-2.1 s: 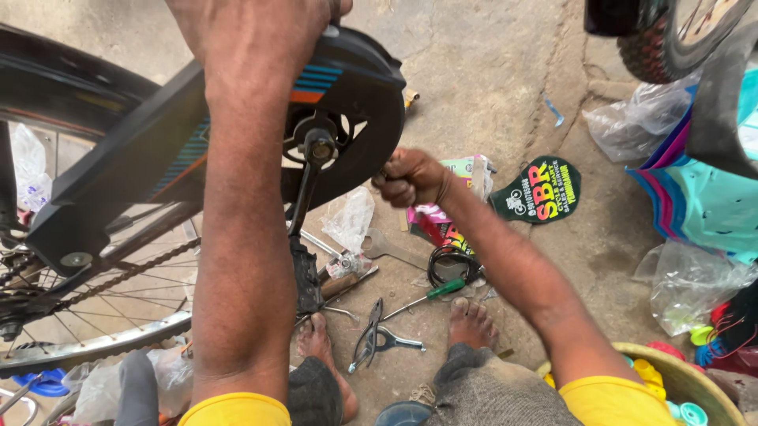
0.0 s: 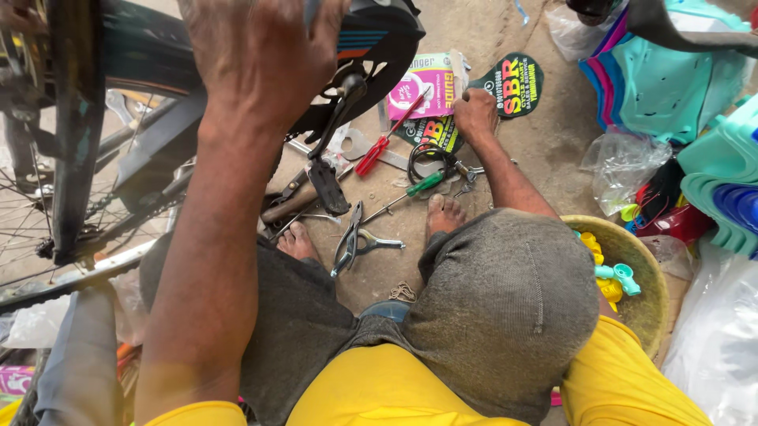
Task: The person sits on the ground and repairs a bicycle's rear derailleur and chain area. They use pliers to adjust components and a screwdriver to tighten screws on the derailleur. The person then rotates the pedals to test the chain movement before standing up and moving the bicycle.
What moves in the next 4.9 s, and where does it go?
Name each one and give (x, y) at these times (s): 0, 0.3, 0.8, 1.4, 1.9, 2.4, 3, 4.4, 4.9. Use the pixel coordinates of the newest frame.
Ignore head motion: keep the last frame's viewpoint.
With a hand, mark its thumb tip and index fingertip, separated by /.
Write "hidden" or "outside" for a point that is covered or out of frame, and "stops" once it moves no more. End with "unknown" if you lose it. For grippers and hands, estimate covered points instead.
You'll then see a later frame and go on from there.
pink and green lock box: (424, 88) (426, 63) (445, 63) (445, 63) (436, 59) (442, 54) (412, 211) (365, 211) (393, 249)
black ring lock: hidden hidden hidden hidden hidden hidden hidden (514, 66) (428, 129)
translucent white plastic bag: hidden hidden hidden hidden hidden hidden (491, 37) (518, 48) (426, 113)
right hand: (459, 102)/(464, 101) (467, 48)/(467, 44) (428, 139)/(432, 116) (414, 128)/(412, 110) (453, 68)/(479, 43) (474, 51)/(479, 43) (516, 68)/(509, 57) (582, 50)/(546, 38) (473, 124)/(428, 98)

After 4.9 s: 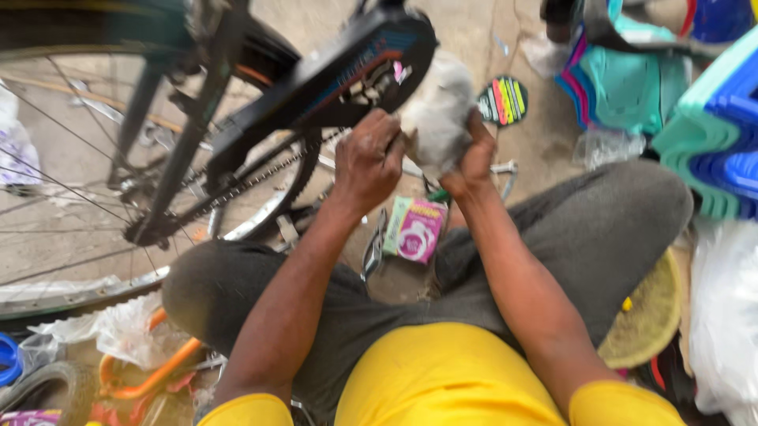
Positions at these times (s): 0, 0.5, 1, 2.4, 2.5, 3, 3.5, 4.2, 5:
black ring lock: (444, 115) (440, 118) (378, 96) (273, 44) (263, 42) (239, 53) (235, 60) (244, 54) (239, 52)
translucent white plastic bag: (436, 112) (360, 161) (342, 210) stops
small perforated metal bracket: hidden hidden (336, 127) (333, 93) (327, 90) (320, 92) (322, 87) (303, 106) (304, 139)
left hand: (409, 131)/(401, 131) (357, 152)/(349, 158) (368, 123)/(356, 109) (269, 112)/(247, 96) (264, 116)/(241, 100) (238, 114)/(170, 96) (239, 126)/(199, 89) (243, 124)/(214, 86) (240, 123)/(204, 79)
right hand: (479, 106)/(442, 92) (487, 106)/(465, 113) (437, 75)/(414, 78) (271, 39)/(278, 48) (264, 36)/(274, 44) (252, 27)/(267, 48) (248, 20)/(264, 42) (277, 1)/(256, 13) (279, 50)/(274, 54)

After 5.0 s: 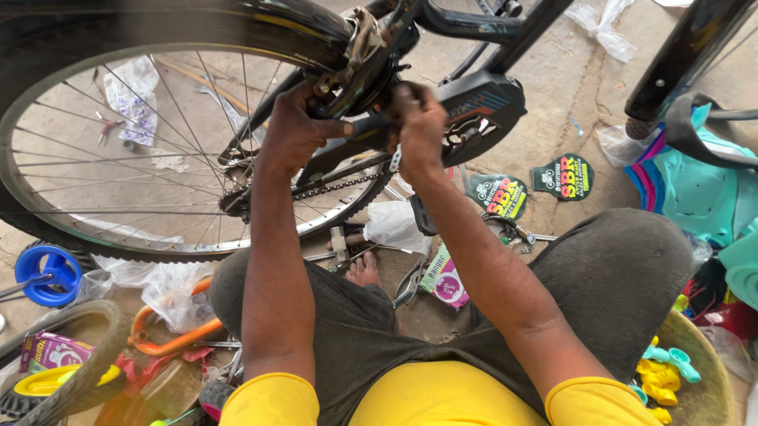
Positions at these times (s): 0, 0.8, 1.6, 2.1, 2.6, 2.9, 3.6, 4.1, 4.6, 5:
black ring lock: (373, 78) (368, 76) (382, 78) (381, 86) (389, 77) (395, 83) (401, 87) (409, 81) (389, 90) (385, 88)
small perforated metal bracket: (396, 160) (389, 168) (413, 101) hidden hidden hidden hidden hidden hidden hidden
left hand: (354, 132)/(336, 90) (354, 130)/(342, 89) (346, 131)/(347, 105) (345, 135)/(344, 109) (362, 152)/(360, 138) (361, 120)/(365, 114) (373, 121)/(368, 125) (352, 123)/(349, 136) (353, 123)/(357, 113) (353, 123)/(355, 109)
right hand: (404, 85)/(397, 87) (387, 109)/(385, 96) (386, 82)/(402, 63) (383, 99)/(392, 87) (382, 84)/(396, 85) (392, 84)/(405, 86) (375, 145)/(375, 127) (360, 134)/(375, 132) (393, 78)/(401, 68) (395, 81)/(399, 58)

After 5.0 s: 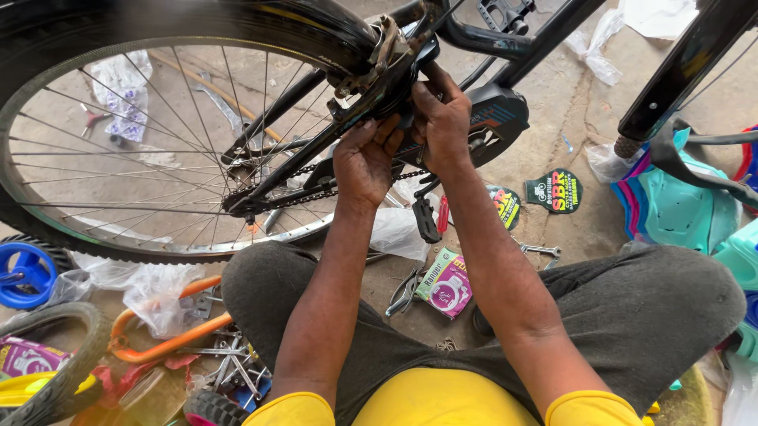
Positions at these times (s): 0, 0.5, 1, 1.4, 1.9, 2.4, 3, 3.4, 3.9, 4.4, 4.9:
black ring lock: (397, 89) (397, 83) (422, 89) stops
small perforated metal bracket: hidden hidden (480, 159) (460, 152) (451, 154) (446, 160) (445, 158) (437, 159) (425, 169) (422, 143) (441, 162)
left hand: (369, 122)/(372, 108) (371, 125)/(371, 110) (408, 147)/(401, 146) (455, 168)/(455, 166) (451, 151)/(441, 170) (440, 155)/(435, 174) (445, 156)/(431, 177) (437, 157)/(425, 176) (427, 169)/(421, 162) (414, 149)/(413, 145) (439, 160)/(430, 163)
right hand: (416, 80)/(417, 59) (429, 106)/(433, 91) (494, 124)/(482, 114) (491, 137)/(467, 130) (465, 145)/(455, 148) (460, 147)/(443, 146) (453, 154)/(440, 151) (449, 148)/(439, 158) (440, 156)/(437, 156) (413, 189)/(411, 183) (455, 149)/(444, 153)

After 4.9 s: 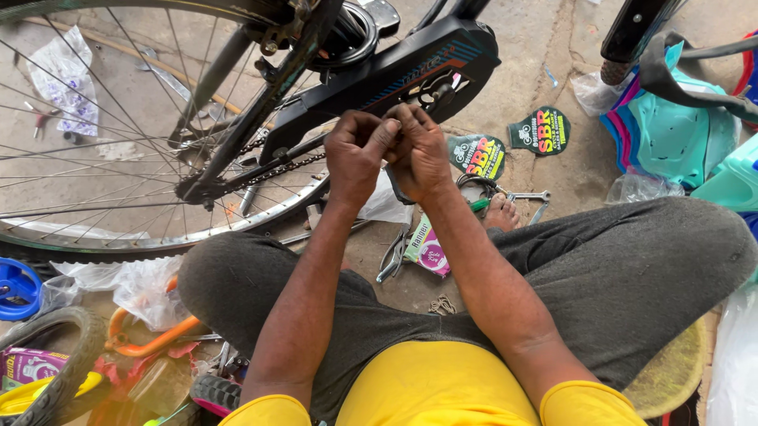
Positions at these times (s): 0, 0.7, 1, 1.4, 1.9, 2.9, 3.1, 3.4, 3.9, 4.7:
translucent white plastic bag: (385, 204) (385, 204) (385, 204) (385, 204) (385, 204) (385, 204) (385, 204) (385, 204) (385, 204) (372, 220)
small perforated metal bracket: (393, 124) (381, 136) (387, 133) (392, 131) (371, 144) hidden hidden hidden hidden (380, 140)
left hand: (390, 122)/(382, 127) (385, 123)/(376, 129) (387, 124)/(377, 131) (386, 126)/(379, 128) (364, 134)/(355, 129) (354, 143)/(351, 137) (353, 156)/(352, 145) (355, 174)/(355, 168) (353, 182)/(355, 173) (378, 148)/(373, 140)
right hand: (408, 107)/(396, 113) (401, 128)/(388, 115) (402, 123)/(388, 115) (402, 116)/(393, 124) (382, 125)/(375, 128) (397, 170)/(398, 174) (377, 162)/(380, 165) (396, 143)/(397, 154) (373, 142)/(380, 131) (395, 205)/(383, 200)

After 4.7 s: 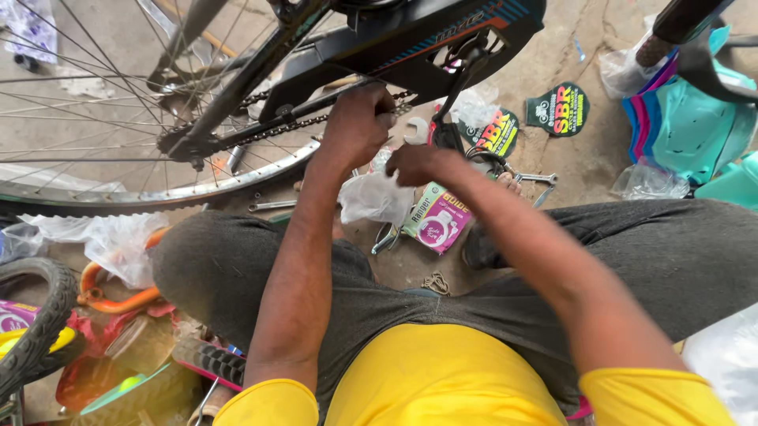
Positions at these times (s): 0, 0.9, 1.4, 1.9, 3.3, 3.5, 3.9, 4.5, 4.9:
translucent white plastic bag: (375, 196) (378, 218) stops
small perforated metal bracket: (397, 111) (395, 83) (389, 88) (379, 87) (404, 86) (405, 86) (404, 92) (420, 54) (395, 45)
left hand: (393, 120)/(388, 111) (390, 86)/(396, 86) (383, 90)/(389, 92) (376, 88)/(389, 105) (401, 104)/(399, 84) (398, 103)/(393, 79) (350, 79)/(353, 73) (369, 60)/(362, 22) (365, 38)/(362, 18)
right hand: (400, 181)/(388, 175) (398, 131)/(397, 121) (386, 130)/(392, 119) (394, 128)/(397, 121) (400, 97)/(395, 71) (406, 89)/(389, 75) (422, 70)/(398, 65) (444, 37)/(436, 33) (414, 25)/(408, 20)

